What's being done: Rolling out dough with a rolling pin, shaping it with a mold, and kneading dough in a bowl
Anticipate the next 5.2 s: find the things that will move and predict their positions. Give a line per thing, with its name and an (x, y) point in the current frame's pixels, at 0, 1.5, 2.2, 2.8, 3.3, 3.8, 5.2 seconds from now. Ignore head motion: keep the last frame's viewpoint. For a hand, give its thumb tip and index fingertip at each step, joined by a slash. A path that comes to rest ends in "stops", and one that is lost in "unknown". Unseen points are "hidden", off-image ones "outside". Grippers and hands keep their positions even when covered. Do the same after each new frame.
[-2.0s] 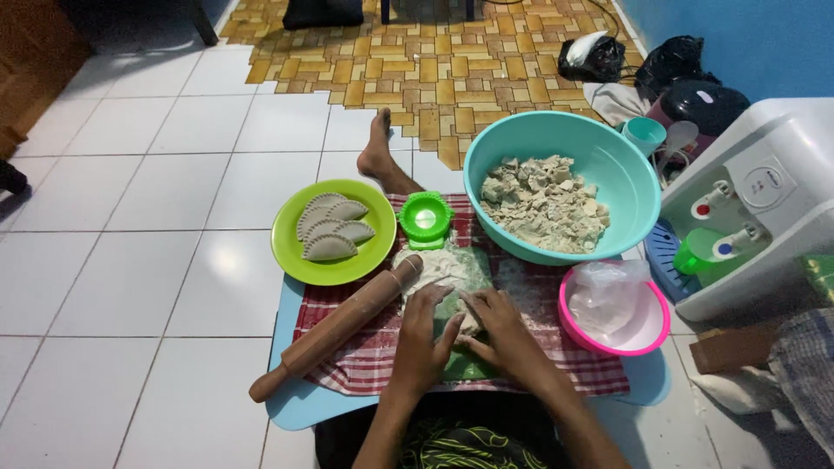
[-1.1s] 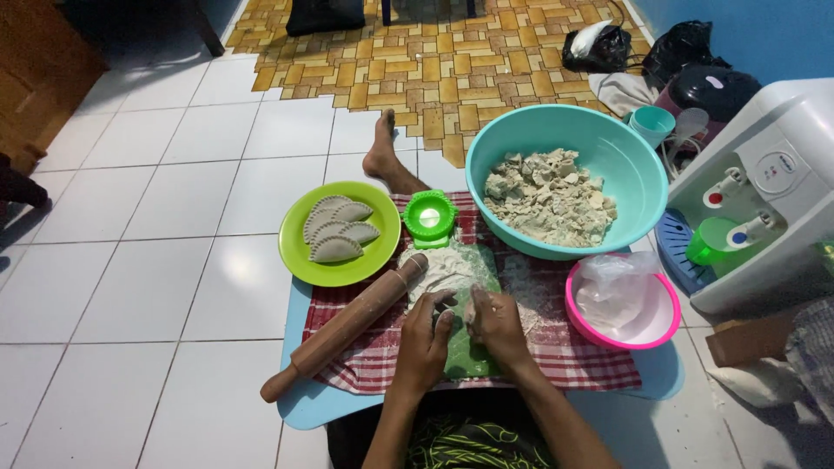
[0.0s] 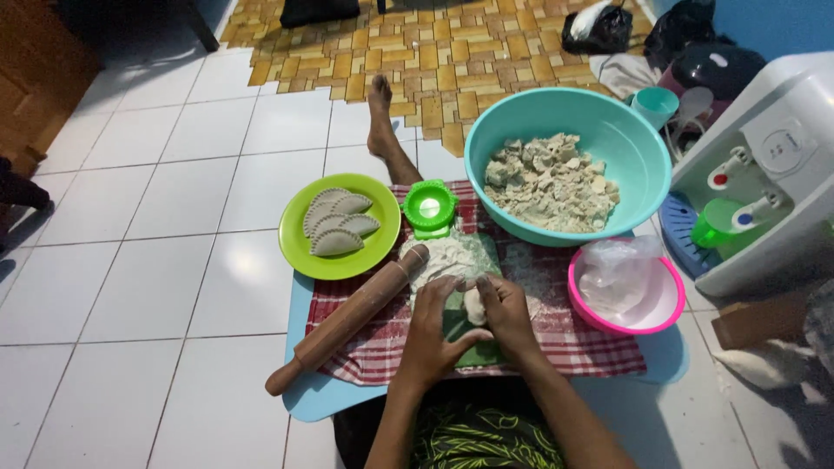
small lump of pale dough: (474, 305) (456, 294) (432, 291) (435, 290) (432, 290) (443, 287) (428, 292)
left hand: (492, 336)/(461, 279) (459, 314)/(453, 288) (443, 300)/(428, 279) (447, 299)/(431, 279) (452, 298)/(438, 289) (455, 302)/(441, 281) (419, 291)/(423, 278)
right hand: (479, 281)/(463, 291) (470, 295)/(468, 293) (454, 284)/(458, 263) (456, 304)/(445, 272) (461, 309)/(448, 287) (471, 291)/(463, 252) (449, 323)/(440, 275)

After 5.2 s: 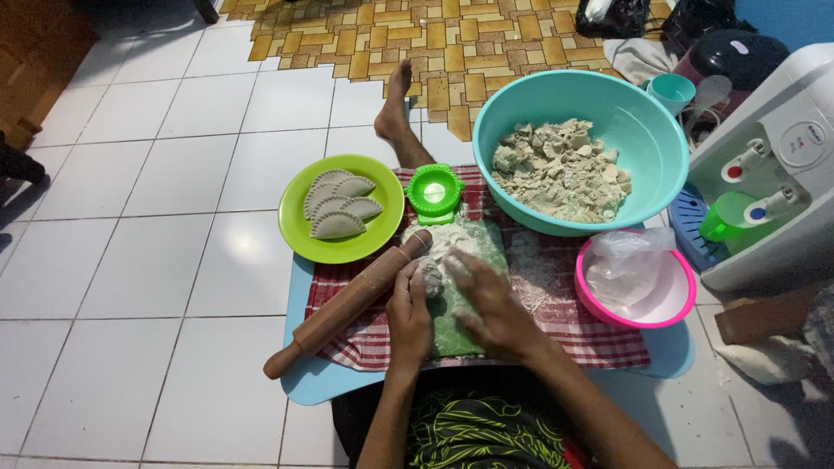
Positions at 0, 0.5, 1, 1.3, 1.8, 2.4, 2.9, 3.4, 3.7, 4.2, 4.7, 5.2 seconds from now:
left hand: (419, 278)/(423, 265) (410, 278)/(422, 261) (422, 281)/(424, 263) (412, 278)/(421, 259) (410, 273)/(418, 254) (438, 283)/(428, 267) (444, 295)/(438, 270) (450, 293)/(435, 271) (450, 297)/(437, 273) (449, 296)/(438, 276) (447, 284)/(433, 268) (451, 291)/(427, 272)
right hand: (450, 310)/(441, 262) (456, 285)/(466, 237) (456, 284)/(465, 247) (451, 289)/(452, 251) (435, 335)/(426, 292) (456, 282)/(470, 249) (448, 307)/(450, 255) (452, 302)/(446, 256) (450, 292)/(456, 247) (450, 311)/(438, 277) (466, 273)/(481, 234) (461, 274)/(455, 249)

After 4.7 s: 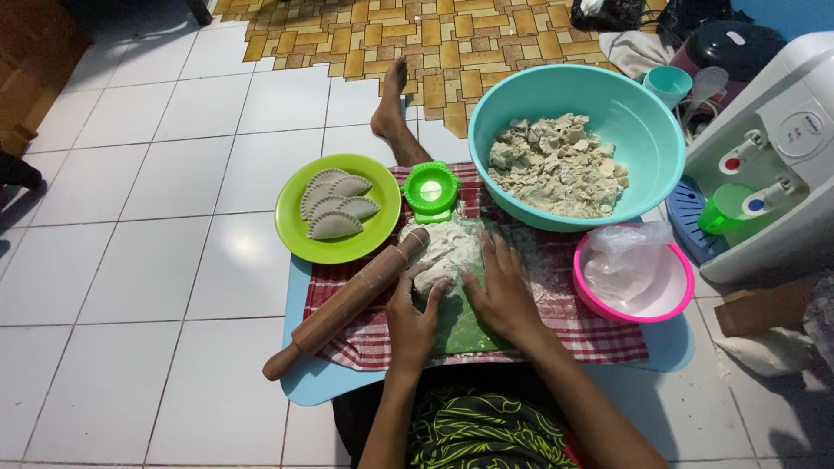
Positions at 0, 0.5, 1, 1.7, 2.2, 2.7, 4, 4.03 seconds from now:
small lump of pale dough: (434, 278) (436, 278) (433, 279) (438, 277) (431, 277) (426, 275) (412, 277) (411, 277)
left hand: (446, 285)/(432, 269) (451, 291)/(426, 273) (447, 293)/(425, 272) (443, 297)/(433, 277) (442, 288)/(420, 270) (432, 279)/(390, 265) (399, 275)/(412, 272) (400, 277)/(410, 272)
right hand: (465, 273)/(480, 235) (460, 274)/(454, 249) (465, 275)/(463, 245) (439, 322)/(432, 290) (465, 274)/(463, 241) (461, 279)/(458, 248) (440, 280)/(445, 238) (439, 288)/(442, 240)

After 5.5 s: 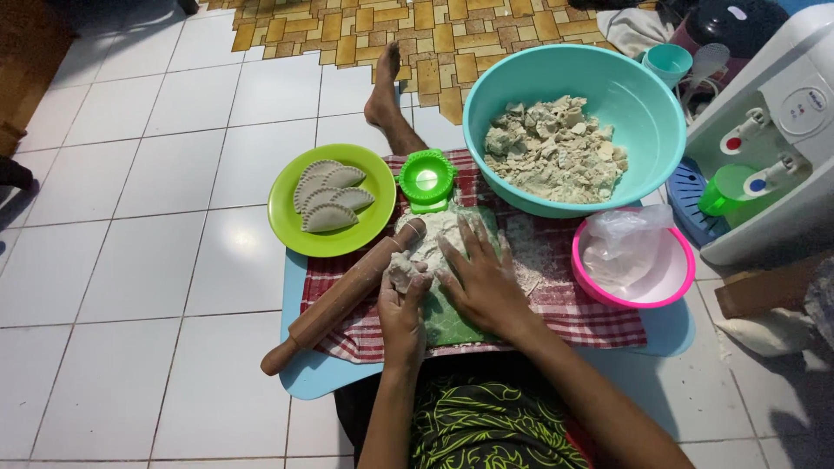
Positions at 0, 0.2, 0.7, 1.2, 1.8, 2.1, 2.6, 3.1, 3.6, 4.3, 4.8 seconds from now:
small lump of pale dough: (405, 271) (405, 268) (409, 270) (409, 270) (407, 273) (417, 276) (433, 273) (441, 266) (485, 247) (466, 219) (480, 229)
left hand: (422, 276)/(409, 264) (400, 274)/(405, 264) (409, 276)/(408, 258) (396, 274)/(407, 255) (391, 274)/(415, 258) (408, 274)/(420, 266) (442, 287)/(431, 268) (451, 274)/(442, 253) (441, 243)/(438, 237) (476, 210)/(455, 177) (447, 215)/(441, 195)
right hand: (443, 276)/(440, 244) (443, 271)/(451, 225) (425, 313)/(419, 267) (455, 268)/(454, 220) (442, 269)/(461, 217) (444, 263)/(463, 235) (441, 309)/(432, 253) (462, 271)/(448, 255) (503, 235)/(472, 234) (465, 229)/(457, 233) (484, 208)/(484, 245)

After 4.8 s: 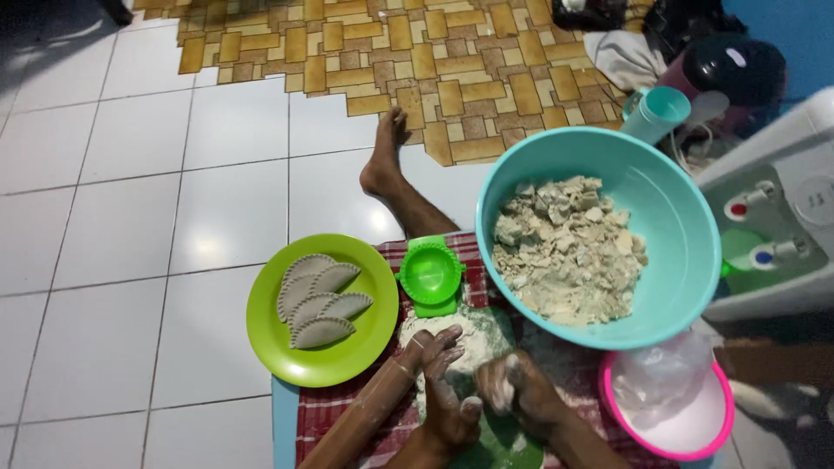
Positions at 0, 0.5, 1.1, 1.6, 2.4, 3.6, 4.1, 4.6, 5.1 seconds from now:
small lump of pale dough: (506, 386) (516, 397) (514, 411) outside outside outside outside outside outside
left hand: (476, 398)/(463, 350) (477, 400)/(468, 346) (521, 422)/(523, 388) outside/(494, 468) outside/(474, 460) outside/(473, 452) outside/(479, 458) outside/(479, 454) outside/(471, 444)
right hand: (513, 365)/(510, 400) (532, 352)/(495, 389) (561, 369)/(495, 368) (507, 449)/(500, 436) outside/(491, 435) outside/(479, 438) outside/(480, 453) outside/(479, 458) outside/(472, 433)

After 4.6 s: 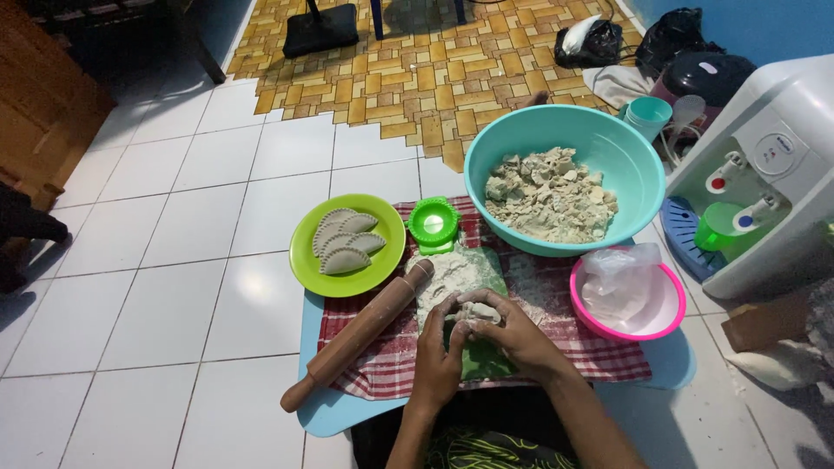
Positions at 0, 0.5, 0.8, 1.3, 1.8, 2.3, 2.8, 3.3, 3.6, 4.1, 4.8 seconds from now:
small lump of pale dough: (478, 314) (473, 316) (473, 317) (477, 313) (469, 323) (428, 307) (427, 304) (431, 306) (433, 307) stops
left hand: (462, 324)/(458, 298) (455, 321)/(453, 294) (456, 320)/(454, 296) (464, 324)/(460, 297) (470, 327)/(465, 308) (416, 310)/(418, 286) (426, 315)/(421, 286) (418, 314)/(418, 283) (410, 309)/(431, 283) (406, 300)/(441, 297) (406, 308)/(439, 289)
right hand: (470, 329)/(459, 303) (473, 318)/(459, 300) (487, 353)/(461, 317) (493, 313)/(473, 289) (483, 316)/(456, 294) (466, 303)/(460, 285) (455, 288)/(459, 264) (460, 279)/(460, 271) (447, 292)/(446, 294) (441, 301)/(448, 300) (430, 351)/(418, 317)

